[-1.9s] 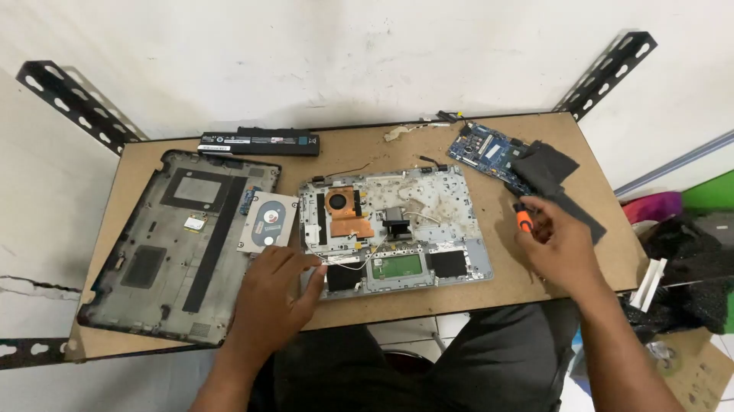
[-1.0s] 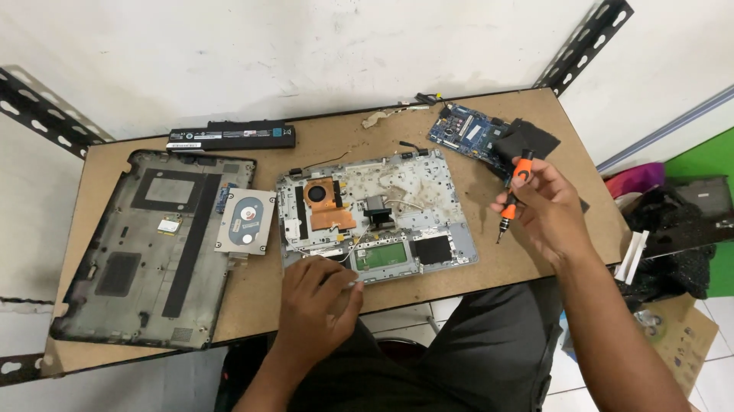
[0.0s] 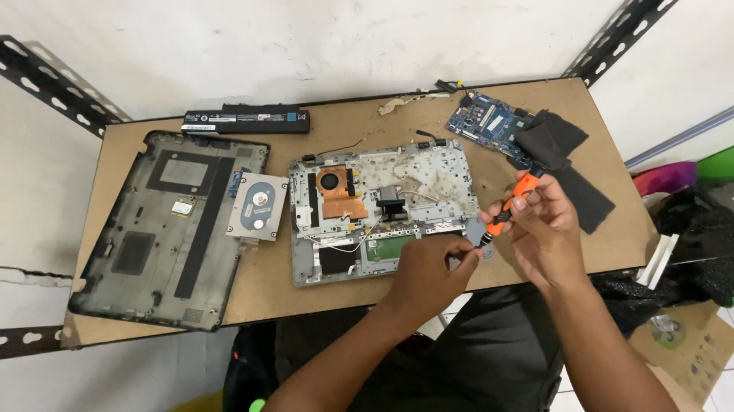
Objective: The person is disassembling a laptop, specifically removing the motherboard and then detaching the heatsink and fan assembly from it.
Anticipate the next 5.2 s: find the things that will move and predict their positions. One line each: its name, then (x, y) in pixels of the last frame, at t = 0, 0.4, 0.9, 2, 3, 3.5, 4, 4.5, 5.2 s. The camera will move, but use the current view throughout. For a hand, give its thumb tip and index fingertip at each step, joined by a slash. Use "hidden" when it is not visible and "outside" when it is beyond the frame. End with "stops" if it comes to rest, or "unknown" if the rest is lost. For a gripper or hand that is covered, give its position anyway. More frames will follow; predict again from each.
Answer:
orange and black screwdriver: (510, 206) (483, 185) (437, 169) (493, 171) (404, 226) (384, 248) (379, 230) (481, 185) (500, 193)
left hand: (479, 252)/(476, 254) (452, 231)/(453, 229) (418, 223)/(415, 203) (198, 214)/(206, 202) (377, 246)/(377, 225) (348, 248)/(359, 238) (264, 232)/(261, 231) (208, 216)/(209, 210) (202, 211)/(209, 209)
right hand: (514, 201)/(517, 177) (487, 179)/(488, 153) (441, 165)/(439, 139) (484, 181)/(492, 189) (394, 224)/(377, 232) (358, 231)/(348, 240) (368, 238)/(360, 216) (470, 194)/(471, 177) (490, 201)/(492, 182)

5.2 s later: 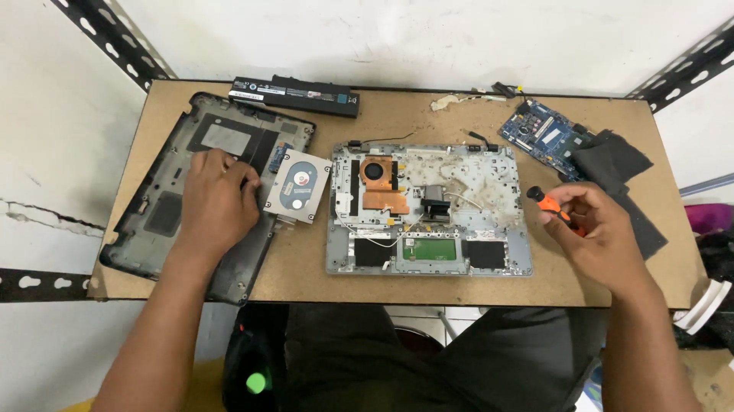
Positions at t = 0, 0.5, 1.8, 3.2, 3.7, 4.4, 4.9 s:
orange and black screwdriver: (556, 211) (558, 209) (558, 213) (550, 199) (540, 189) (561, 195) (565, 183)
silver hard drive: (298, 185) (298, 185) (288, 175) (211, 138) stops
left hand: (245, 182)/(253, 181) (214, 190)/(222, 188) (302, 203)/(271, 173) (254, 168)/(221, 133) (374, 236)/(335, 185) (315, 208)/(310, 187) (330, 208)/(322, 188)
right hand: (545, 217)/(550, 198) (547, 215)/(551, 197) (546, 219)/(549, 202) (533, 201)/(537, 203) (522, 189)/(525, 192) (537, 187)/(546, 178) (535, 180)/(551, 176)

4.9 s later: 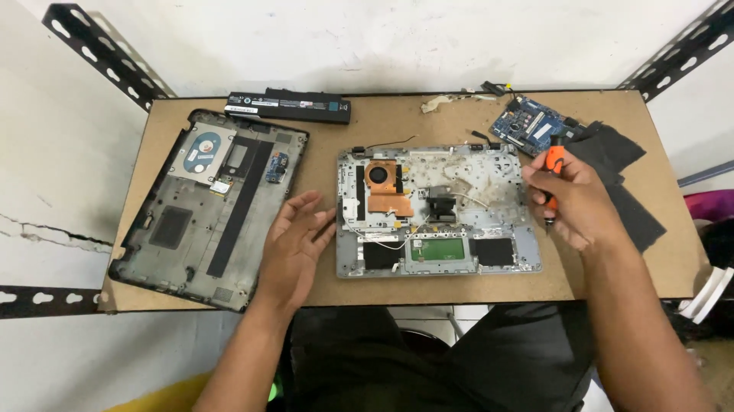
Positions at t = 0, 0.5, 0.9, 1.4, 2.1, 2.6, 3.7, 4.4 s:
orange and black screwdriver: (553, 177) (551, 186) (555, 183) (556, 187) (512, 351) (439, 375) (507, 223) (491, 184)
gray laptop chassis with copper fan: (436, 211) (436, 212) (435, 213) (432, 214) (425, 213) (419, 212) (258, 186) (242, 173)
left hand: (320, 214)/(314, 195) (326, 220)/(323, 201) (313, 213)/(316, 196) (376, 235)/(358, 190) (374, 244)/(364, 208) (359, 244)/(351, 207) (186, 244)/(176, 199) (166, 234)/(150, 191)
right hand: (524, 176)/(539, 171) (518, 194)/(548, 208) (522, 201)/(542, 206) (520, 191)/(550, 206) (472, 358)/(464, 356) (454, 380)/(440, 384) (503, 227)/(483, 216) (480, 192)/(482, 170)

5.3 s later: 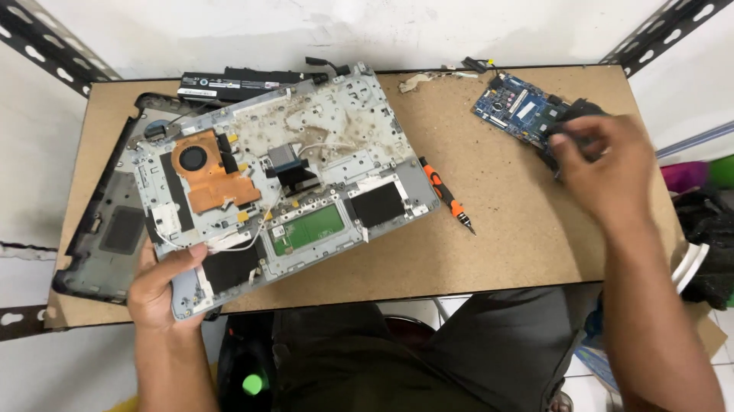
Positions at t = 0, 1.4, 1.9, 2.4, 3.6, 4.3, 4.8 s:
gray laptop chassis with copper fan: (282, 187) (342, 219) (347, 221) (348, 214) (303, 206) (315, 216) (296, 217)
blue motherboard: (524, 112) (536, 100) (535, 99) (541, 92) (513, 119) (521, 125) (521, 125)
small folded black foam sheet: (579, 120) (595, 117) (599, 118) (608, 105) (565, 148) (619, 131) (617, 142)
left hand: (200, 248)/(193, 203) (273, 270)/(250, 226) (278, 268)/(257, 225) (270, 262)/(252, 222) (231, 266)/(212, 225) (246, 269)/(230, 227) (222, 277)/(204, 234)
right hand: (556, 136)/(569, 126) (582, 138)/(602, 123) (577, 141)/(600, 126) (597, 114)/(613, 110) (554, 173)/(569, 153) (632, 137)/(633, 130) (597, 153)/(605, 145)

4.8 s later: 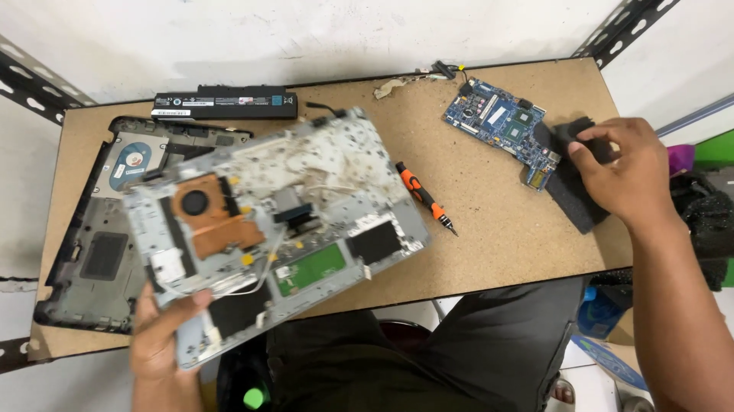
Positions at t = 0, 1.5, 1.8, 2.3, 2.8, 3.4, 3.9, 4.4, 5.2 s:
gray laptop chassis with copper fan: (274, 232) (123, 249) (138, 245) (147, 241) stops
blue motherboard: (500, 122) (497, 122) (503, 122) (505, 121) (487, 119) (395, 169) (394, 189) (376, 203) (314, 164)
small folded black foam sheet: (583, 138) (541, 167) (541, 167) (541, 167) (541, 167) (541, 167) (541, 167) (541, 167) (575, 141)
left hand: (205, 298)/(186, 255) (137, 324)/(110, 298) (150, 341)/(169, 357) (163, 339)/(177, 354) (168, 356)/(163, 396) (343, 253)/(330, 219) (365, 213)/(390, 191) (322, 215)/(357, 204) (269, 196)/(271, 175)
right hand: (576, 145)/(583, 137) (521, 169)/(547, 155) (529, 163)/(554, 154) (531, 160)/(557, 155) (527, 174)/(548, 154) (448, 213)/(462, 192) (445, 236)/(460, 203) (475, 233)/(466, 195) (579, 129)/(589, 139)

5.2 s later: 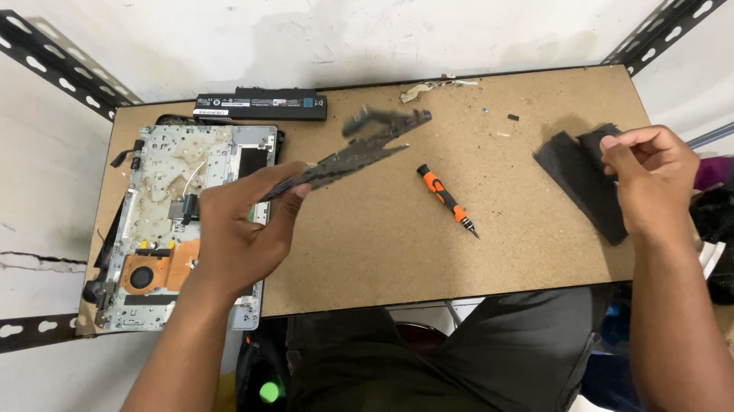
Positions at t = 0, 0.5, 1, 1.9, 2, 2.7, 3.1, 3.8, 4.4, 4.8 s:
blue motherboard: (344, 160) (232, 158) (238, 185) stops
small folded black foam sheet: (601, 145) (601, 150) (597, 155) (563, 128) (571, 126) (521, 134) (514, 133) (465, 184) (528, 114) (520, 111)
long black foam sheet: (580, 187) (569, 171) (600, 193) (588, 192) (593, 190) (522, 165) (516, 166) (434, 244) (521, 149) (512, 144)
tiny pale strip: (502, 135) (502, 135) (502, 135) (502, 135) (502, 135) (501, 138) (499, 137) (411, 225) hidden hidden
left hand: (302, 188)/(304, 169) (180, 207)/(200, 173) (214, 228)/(219, 198) (245, 233)/(231, 211) (244, 234)/(232, 211) (245, 234)/(233, 212) (294, 231)/(290, 224) (412, 224)/(417, 214) (202, 199)/(217, 187) (228, 194)/(223, 181)
right hand: (606, 135)/(616, 145) (556, 195)/(586, 158) (604, 170)/(612, 158) (591, 138)/(592, 120) (594, 137)/(584, 103) (509, 140)/(508, 140) (508, 141)/(509, 139) (414, 223)/(419, 224) (516, 123)/(524, 113) (518, 114)/(521, 119)

